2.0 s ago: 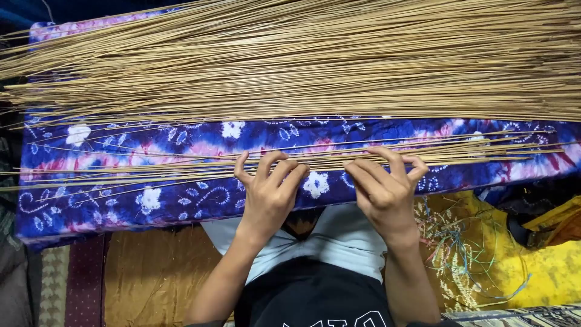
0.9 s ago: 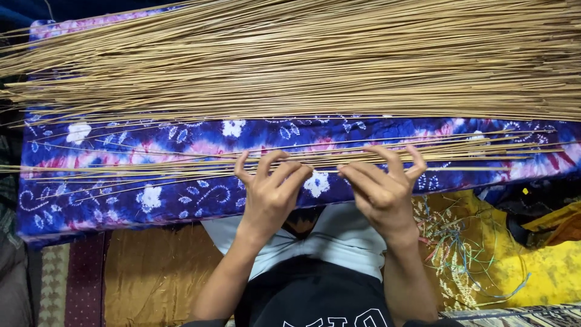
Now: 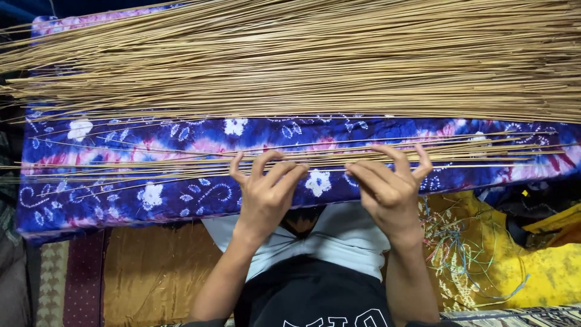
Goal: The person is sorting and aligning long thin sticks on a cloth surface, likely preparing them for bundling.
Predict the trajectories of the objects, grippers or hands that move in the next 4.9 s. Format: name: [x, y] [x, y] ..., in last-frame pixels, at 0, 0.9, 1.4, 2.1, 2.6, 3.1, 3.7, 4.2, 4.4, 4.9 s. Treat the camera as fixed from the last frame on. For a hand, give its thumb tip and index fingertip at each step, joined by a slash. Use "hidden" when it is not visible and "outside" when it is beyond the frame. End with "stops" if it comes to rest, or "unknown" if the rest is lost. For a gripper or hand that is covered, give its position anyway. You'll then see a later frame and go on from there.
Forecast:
left hand: [303, 170]/[304, 171] [276, 164]/[280, 165] [246, 160]/[249, 160] [246, 160]/[251, 157] [292, 84]/[291, 76] [297, 67]/[298, 60] [294, 69]/[297, 60] [295, 70]/[297, 61] [294, 72]/[297, 63] [288, 61]/[293, 51]
right hand: [353, 168]/[349, 169] [363, 164]/[361, 164] [382, 153]/[381, 153] [379, 152]/[375, 149] [341, 86]/[337, 80] [332, 63]/[329, 58] [331, 51]/[329, 50] [331, 52]/[329, 54] [331, 52]/[331, 56] [335, 46]/[332, 47]

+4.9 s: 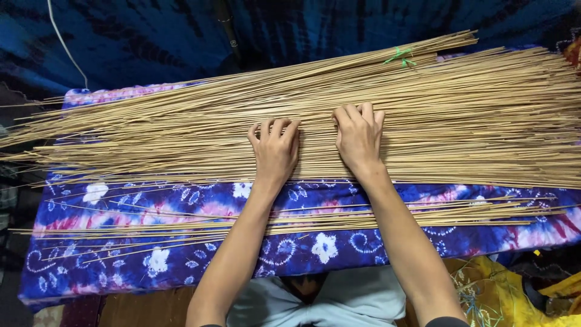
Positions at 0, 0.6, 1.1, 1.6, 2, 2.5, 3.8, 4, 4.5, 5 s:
long thin tan stick: hidden [303, 117] [303, 119] [300, 119] [300, 117] [294, 117] [276, 192] [275, 200] [274, 205] [277, 219]
left hand: [294, 133]/[299, 124] [281, 126]/[290, 121] [288, 129]/[301, 121] [308, 131]/[324, 119] [278, 130]/[300, 119] [251, 133]/[268, 124] [226, 197]/[242, 197] [239, 202]/[247, 204] [244, 207]/[254, 211] [262, 218]/[272, 221]
right hand: [336, 119]/[334, 120] [340, 117]/[340, 117] [361, 121]/[360, 124] [390, 114]/[390, 116] [425, 114]/[418, 110] [477, 105]/[476, 108] [434, 184]/[424, 181] [427, 188]/[419, 186] [425, 196]/[415, 194] [397, 208]/[394, 211]

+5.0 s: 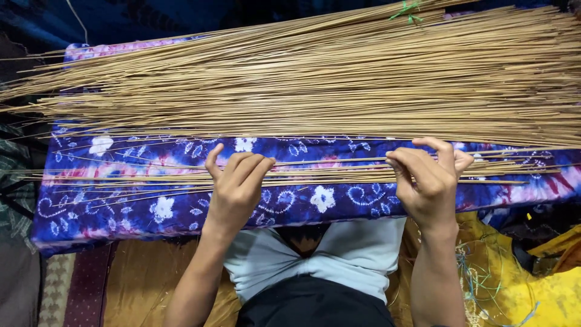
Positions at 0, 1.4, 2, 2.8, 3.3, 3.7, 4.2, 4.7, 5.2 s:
long thin tan stick: [277, 163] [271, 185] [278, 178] [275, 184] [269, 188] [266, 187] [266, 187] [265, 187] [261, 189]
left hand: [263, 163]/[272, 164] [285, 183]/[288, 181] [284, 180]/[287, 177] [293, 183]/[294, 181] [297, 185]/[298, 185] [299, 184]/[300, 183] [294, 185]/[296, 182] [304, 186]/[306, 185] [298, 189]/[302, 186]
right hand: [393, 155]/[390, 156] [371, 174]/[369, 178] [374, 174]/[374, 175] [367, 178]/[365, 181] [359, 180]/[356, 181] [358, 181]/[357, 182] [369, 179]/[366, 179] [354, 184]/[353, 184] [348, 187]/[348, 186]

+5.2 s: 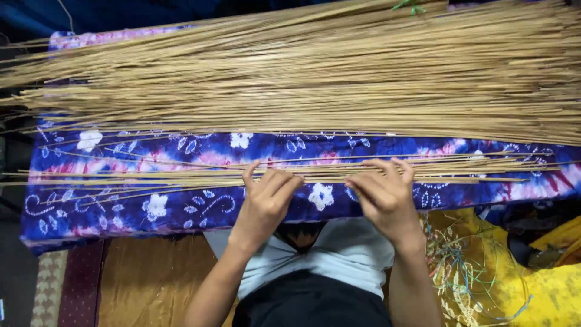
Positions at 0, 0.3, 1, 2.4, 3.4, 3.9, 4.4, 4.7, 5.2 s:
long thin tan stick: [259, 184] [257, 182] [258, 182] [264, 185] [272, 179] [273, 180] hidden hidden hidden
left hand: [297, 184]/[301, 181] [293, 180]/[296, 178] [295, 177]/[297, 176] [313, 183]/[312, 184] [260, 175]/[264, 176] [261, 176]/[265, 176] [276, 163]/[277, 162] [299, 121]/[297, 119] [294, 79]/[293, 74]
right hand: [349, 183]/[348, 181] [353, 179]/[351, 176] [361, 175]/[361, 172] [347, 182]/[343, 184] [391, 172]/[391, 173] [388, 173]/[389, 172] [370, 157]/[371, 152] [351, 106]/[344, 102] [337, 79]/[335, 75]

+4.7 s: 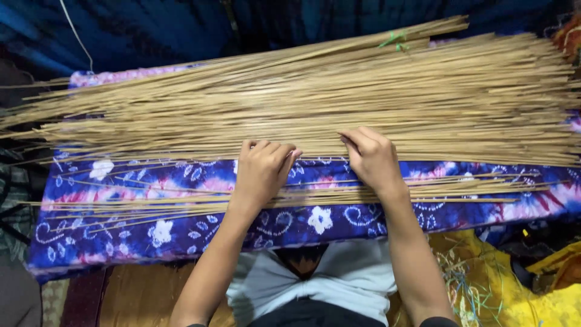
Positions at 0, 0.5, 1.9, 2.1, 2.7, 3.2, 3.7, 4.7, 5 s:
long thin tan stick: hidden hidden [295, 104] [291, 114] [288, 204] [287, 214] stops
left hand: [296, 153]/[295, 151] [292, 114]/[291, 110] [277, 109]/[280, 107] [273, 119]/[276, 118] [278, 203]/[282, 203] [277, 213]/[283, 213] [287, 215]/[293, 215] [286, 214]/[290, 214] [281, 210]/[284, 211]
right hand: [344, 137]/[337, 134] [331, 114]/[329, 110] [331, 104]/[330, 105] [340, 112]/[340, 113] [350, 198]/[346, 198] [355, 209]/[353, 209] [350, 211]/[347, 211] [352, 211]/[348, 210] [355, 208]/[353, 208]

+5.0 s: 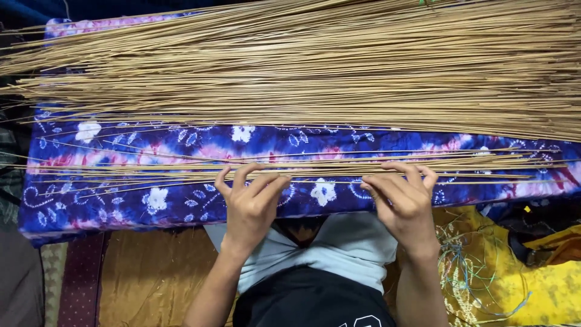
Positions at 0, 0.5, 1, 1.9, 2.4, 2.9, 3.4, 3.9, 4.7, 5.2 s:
long thin tan stick: [289, 183] [281, 186] [278, 186] [267, 188] [265, 188] [261, 189] [261, 189] [257, 186] [259, 184] [260, 189]
left hand: [284, 181]/[287, 182] [299, 185]/[302, 186] [301, 184]/[304, 185] [301, 186]/[302, 187] [303, 186]/[305, 187] [303, 187]/[305, 187] [303, 187]/[306, 187] [299, 185]/[302, 185] [315, 182]/[317, 184] [314, 183]/[317, 184]
right hand: [364, 181]/[362, 181] [354, 186]/[352, 186] [351, 186]/[350, 185] [356, 185]/[354, 182] [359, 188]/[357, 187] [362, 189]/[359, 189] [358, 188]/[361, 188] [361, 188]/[358, 188] [358, 183]/[357, 180] [368, 182]/[366, 181]

